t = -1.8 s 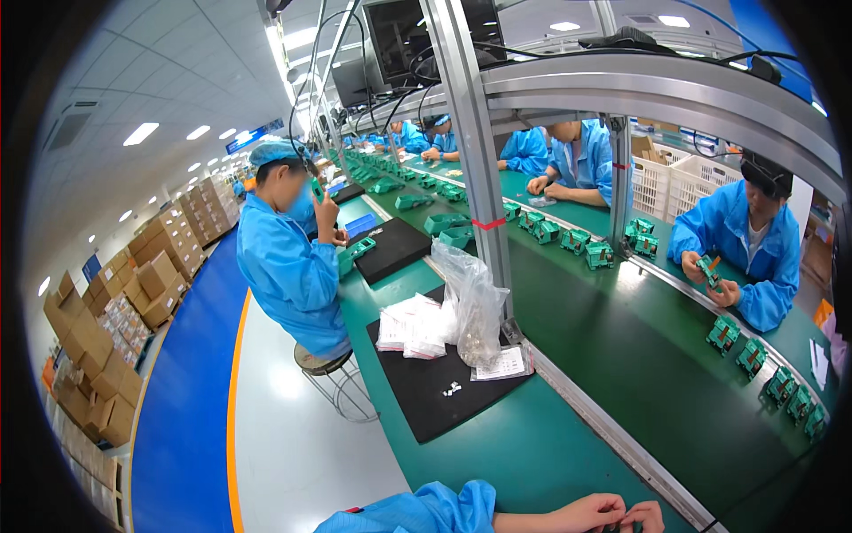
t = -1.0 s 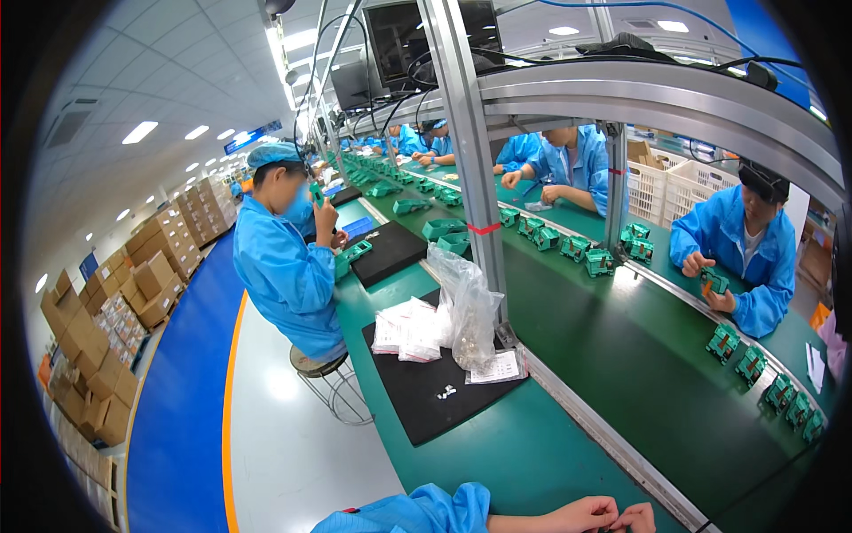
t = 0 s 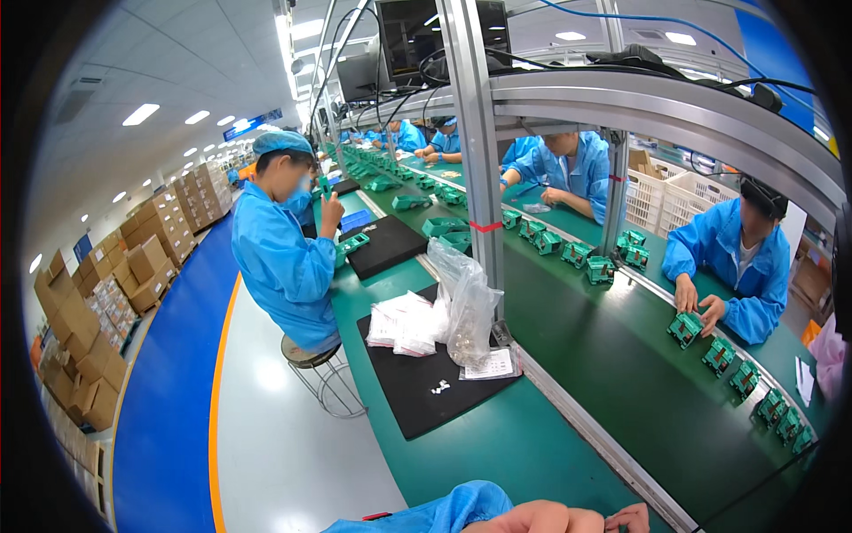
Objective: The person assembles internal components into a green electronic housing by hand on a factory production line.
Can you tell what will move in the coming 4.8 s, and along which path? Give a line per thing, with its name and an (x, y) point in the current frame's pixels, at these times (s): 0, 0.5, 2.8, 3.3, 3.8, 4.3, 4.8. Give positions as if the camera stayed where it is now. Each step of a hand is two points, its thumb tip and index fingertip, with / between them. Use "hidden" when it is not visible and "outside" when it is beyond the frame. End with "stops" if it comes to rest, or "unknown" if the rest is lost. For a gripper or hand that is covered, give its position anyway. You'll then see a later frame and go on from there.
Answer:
left hand: outside outside outside outside outside outside (355, 527)/outside

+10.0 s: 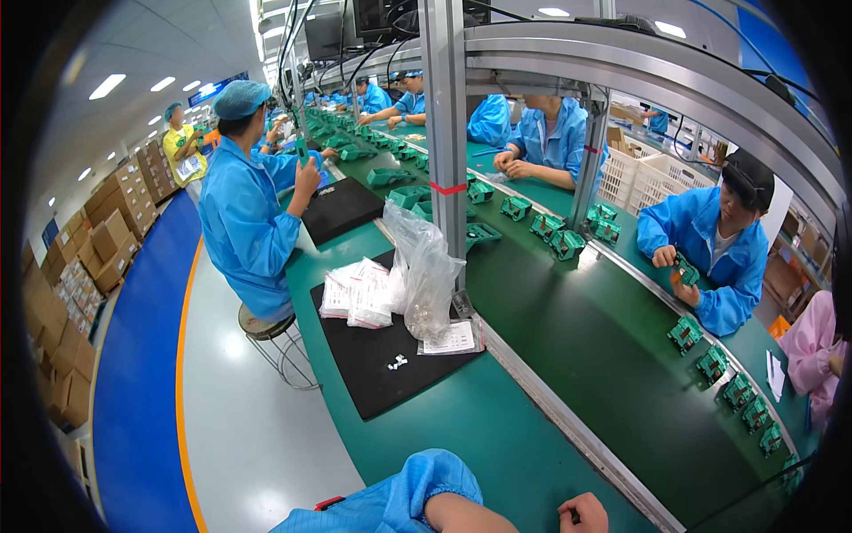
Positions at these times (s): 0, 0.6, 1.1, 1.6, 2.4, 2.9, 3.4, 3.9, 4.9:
green plastic housing: (479, 236) (479, 236) (472, 244) (477, 247) (481, 248) (528, 259) (573, 511) (562, 529) (574, 524)
left hand: outside (561, 289)/(559, 272) (481, 265)/(473, 255) (481, 277)/(477, 276) (473, 273)/(471, 270) (504, 256)/(505, 253) (569, 475)/(579, 470) (589, 511)/(590, 514) outside
right hand: (572, 509)/(571, 508) (567, 510)/(565, 510) (558, 512)/(555, 510) (557, 514)/(554, 513) (562, 515)/(559, 514) (558, 512)/(559, 510) outside (589, 520)/(587, 524) (619, 517)/(633, 513)

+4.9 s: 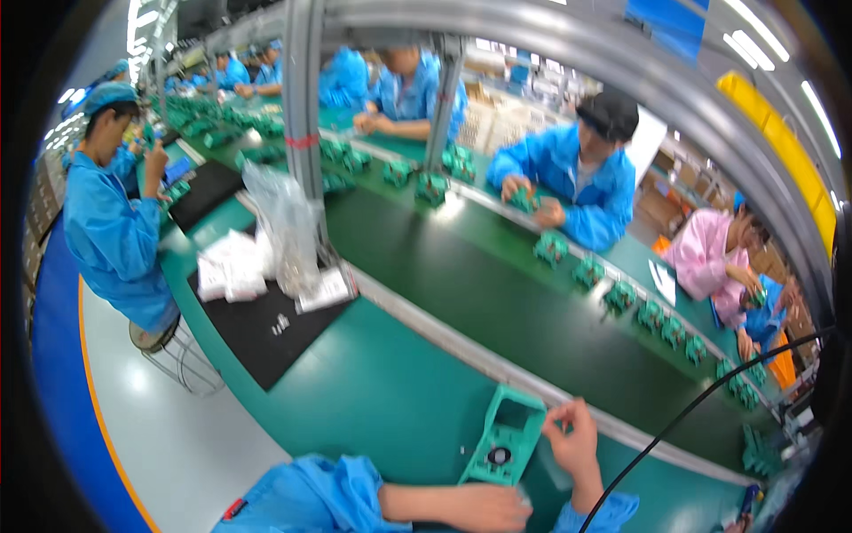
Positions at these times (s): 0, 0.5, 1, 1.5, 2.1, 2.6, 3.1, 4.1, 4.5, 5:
left hand: (510, 524)/(522, 518) outside/(521, 527) outside/(520, 526) outside/(521, 527) (500, 523)/(522, 515) (273, 336)/(269, 326) (392, 387)/(393, 385) (494, 445)/(492, 450) stops
right hand: (545, 423)/(557, 416) (524, 439)/(523, 430) (523, 434)/(518, 428) (523, 434)/(513, 417) (567, 446)/(562, 441) unknown

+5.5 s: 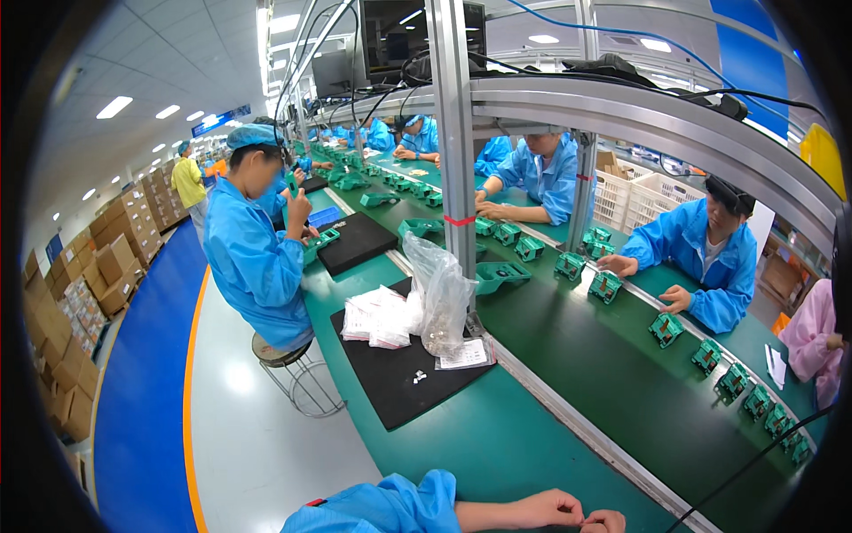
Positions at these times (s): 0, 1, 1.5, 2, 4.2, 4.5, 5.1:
green plastic housing: (501, 276) (589, 308) outside (584, 532) hidden hidden hidden
left hand: (580, 517)/(575, 522) (544, 314)/(550, 314) (570, 498)/(582, 505) outside (500, 420)/(498, 415) (607, 502)/(606, 496) (590, 502)/(591, 504)
right hand: (587, 531)/(586, 531) (580, 520)/(585, 524) (609, 529)/(612, 529) (607, 528)/(603, 525) (606, 522)/(617, 508) (595, 511)/(606, 503) (592, 512)/(597, 510)

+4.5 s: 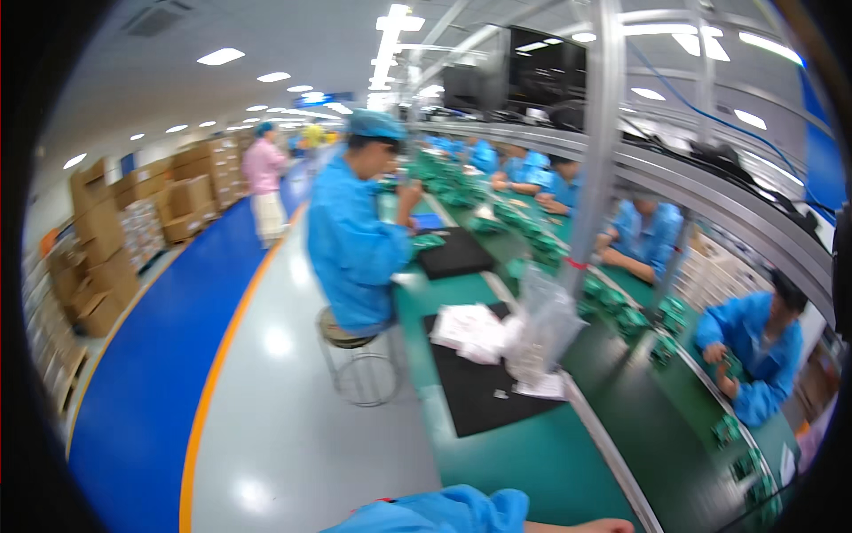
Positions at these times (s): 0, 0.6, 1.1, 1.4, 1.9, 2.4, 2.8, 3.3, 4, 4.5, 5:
green plastic housing: (583, 320) (583, 320) (583, 320) (583, 320) (583, 320) (583, 320) (583, 320) (585, 328) (657, 498) outside outside
left hand: outside outside outside outside outside outside outside (602, 360)/(603, 344) (630, 476)/(641, 475) outside outside

